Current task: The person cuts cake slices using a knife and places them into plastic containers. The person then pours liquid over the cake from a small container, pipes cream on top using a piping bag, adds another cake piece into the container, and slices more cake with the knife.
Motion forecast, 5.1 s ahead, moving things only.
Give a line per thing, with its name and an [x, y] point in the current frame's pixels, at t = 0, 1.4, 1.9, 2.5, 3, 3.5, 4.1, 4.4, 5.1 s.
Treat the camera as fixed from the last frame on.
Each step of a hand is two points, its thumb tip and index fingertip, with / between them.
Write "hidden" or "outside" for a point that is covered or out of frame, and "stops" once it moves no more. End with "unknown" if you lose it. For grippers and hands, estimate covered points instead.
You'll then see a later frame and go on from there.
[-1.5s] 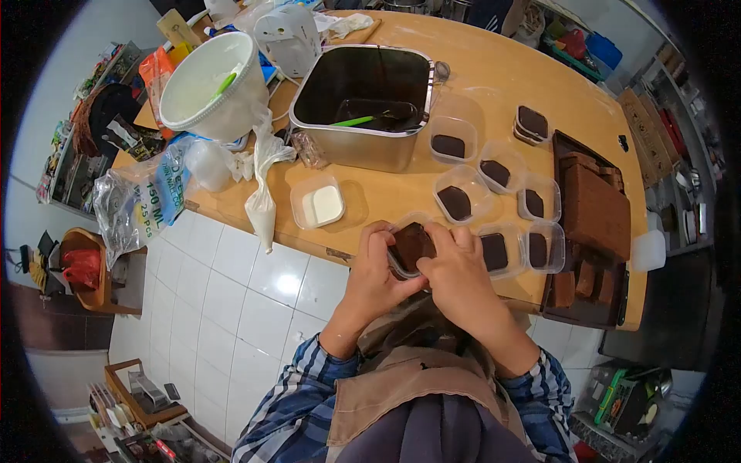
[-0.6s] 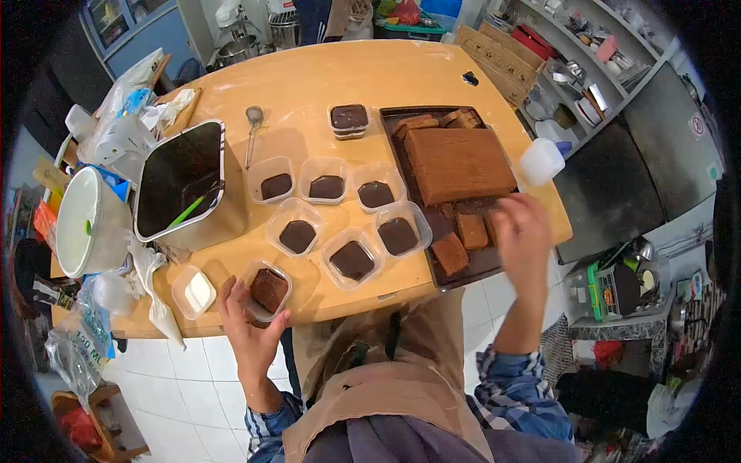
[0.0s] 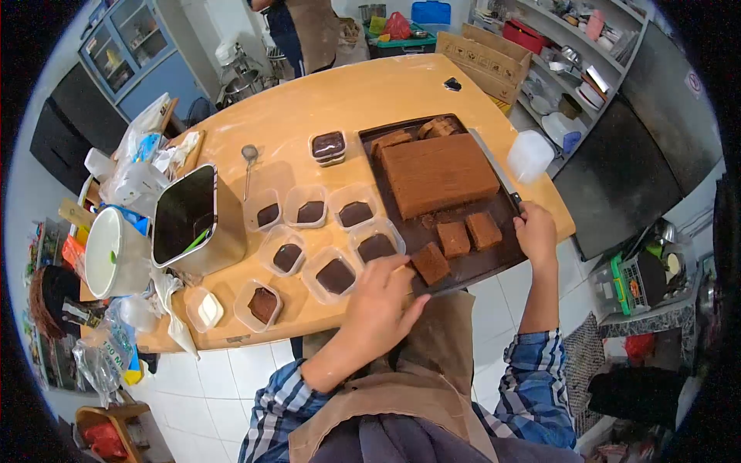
long knife with black handle: [497, 171] [516, 164] [523, 207] [468, 258] [465, 261] [502, 229] [499, 228] [494, 223] [504, 215]
chocolate cake piece: [454, 238] [458, 238] [449, 220] [447, 235] [445, 233] [443, 239] [439, 241] [435, 238] [423, 239]
left hand: [423, 299]/[412, 274] [458, 254]/[446, 224] [428, 203]/[460, 212] [425, 210]/[456, 221] [393, 196]/[452, 217] [424, 215]/[454, 223] [414, 221]/[433, 222] [403, 218]/[425, 220] [386, 220]/[419, 211]
right hand: [519, 218]/[522, 207] [544, 219]/[547, 205] [519, 281]/[525, 269] [505, 314]/[509, 294] [503, 315]/[505, 296] [496, 307]/[504, 296] [492, 307]/[500, 294] [483, 302]/[494, 288] [489, 302]/[497, 286]

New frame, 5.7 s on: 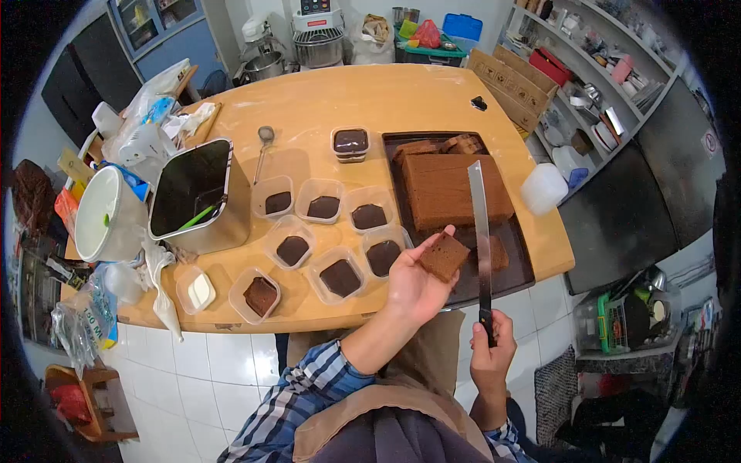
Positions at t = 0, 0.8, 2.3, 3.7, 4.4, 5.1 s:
long knife with black handle: [483, 252] [484, 255] [463, 273] [460, 249] [527, 224] [522, 230]
left hand: [422, 246]/[443, 231] [425, 234]/[454, 227] [410, 228]/[440, 218] [430, 239]/[460, 230] [430, 235]/[459, 233] [447, 243]/[460, 239]
right hand: [479, 325]/[487, 313] [487, 325]/[494, 314] [487, 335]/[493, 321] [482, 316]/[489, 298] [537, 287]/[546, 272] [480, 257]/[484, 243]

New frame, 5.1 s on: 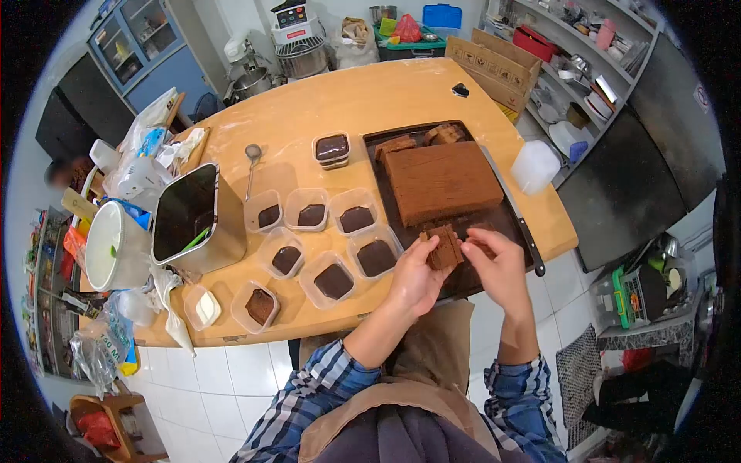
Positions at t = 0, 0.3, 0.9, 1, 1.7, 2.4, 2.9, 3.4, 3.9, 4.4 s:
thin chocolate cake slice: [456, 244] [460, 244] [367, 274] [342, 282] [228, 311] [237, 309] [239, 312] [248, 306] [240, 306] [238, 307]
left hand: [431, 236]/[445, 230] [437, 237]/[449, 228] [456, 238]/[450, 231] [451, 244]/[446, 223] [245, 336]/[218, 316] [261, 335]/[221, 308] [260, 335]/[224, 309] [262, 336]/[240, 313] [262, 335]/[241, 315] [262, 337]/[244, 317]
right hand: [467, 247]/[471, 232] [467, 244]/[471, 226] [509, 251]/[523, 230] [514, 251]/[527, 229] [237, 316]/[234, 307] [243, 317]/[239, 312] [249, 309]/[241, 305] [266, 324]/[257, 326] [259, 325]/[241, 313] [263, 307]/[241, 295]

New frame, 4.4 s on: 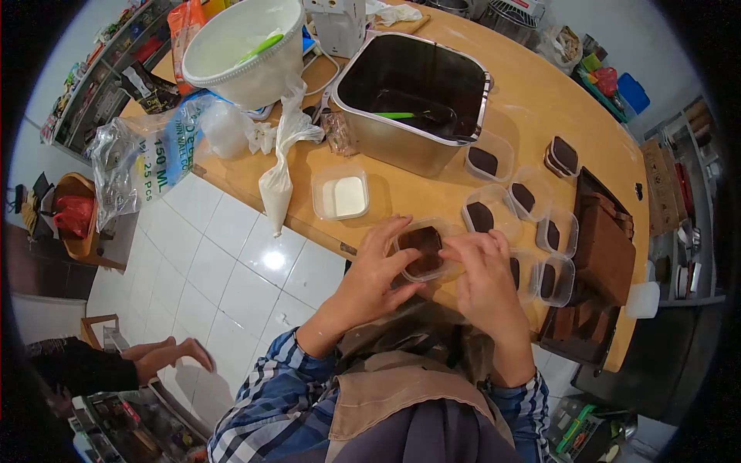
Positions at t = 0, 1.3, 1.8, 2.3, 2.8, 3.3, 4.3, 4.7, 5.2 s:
left hand: [415, 286]/[419, 256] [409, 280]/[413, 250] [409, 281]/[421, 239] [416, 283]/[423, 252] [418, 288]/[421, 268] [414, 288]/[420, 266] [407, 290]/[419, 271] stops
right hand: [464, 268]/[452, 239] [435, 269]/[427, 244] [433, 268]/[428, 245] [432, 272]/[430, 244] [442, 271]/[433, 235] [444, 277]/[433, 242] [440, 276]/[425, 245] [432, 283]/[427, 248] [439, 279]/[430, 247]

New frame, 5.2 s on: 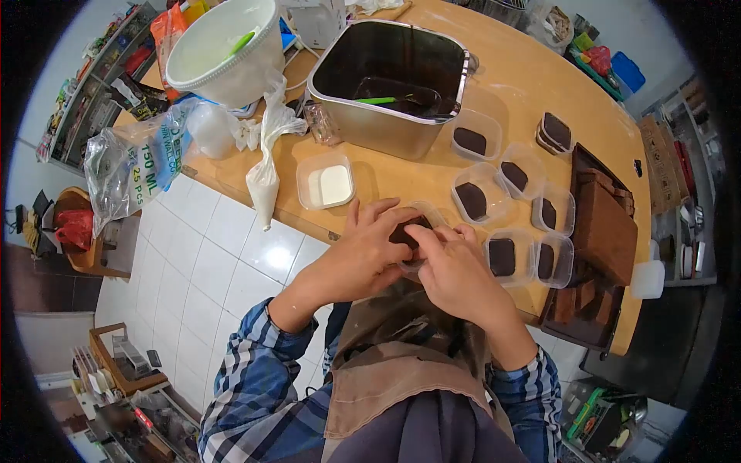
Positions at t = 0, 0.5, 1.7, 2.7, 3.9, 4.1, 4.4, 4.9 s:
clear plastic container with cake: [413, 236] [411, 230] [450, 288] [469, 300] [469, 309] stops
thin chocolate cake slice: hidden [419, 228] [458, 264] hidden hidden hidden hidden [478, 281]
left hand: [398, 273]/[406, 258] [415, 275]/[397, 208] [418, 242]/[467, 253] [446, 251]/[489, 270] [440, 251]/[491, 279] [448, 256]/[491, 274] [445, 255]/[488, 272] [434, 249]/[491, 278]
right hand: [427, 262]/[415, 230] [442, 241]/[449, 218] [486, 308]/[494, 295] [483, 313]/[480, 282] [493, 294]/[499, 285] [488, 295]/[494, 289] [485, 295]/[488, 288] [496, 318]/[492, 292]

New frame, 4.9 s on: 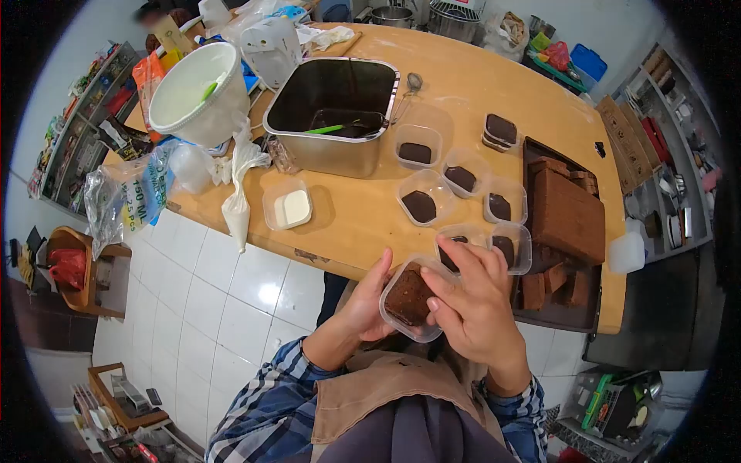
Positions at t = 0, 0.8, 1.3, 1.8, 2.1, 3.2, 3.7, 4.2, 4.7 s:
thin chocolate cake slice: [421, 272] [428, 276] [432, 278] hidden hidden hidden [435, 271] stops
right hand: [439, 302]/[429, 276] [429, 302]/[427, 272] [442, 296]/[435, 274] [426, 304]/[422, 276] [426, 303]/[424, 278] [428, 299]/[428, 275] [456, 293]/[450, 269] [473, 306]/[467, 279] [454, 316]/[459, 291]

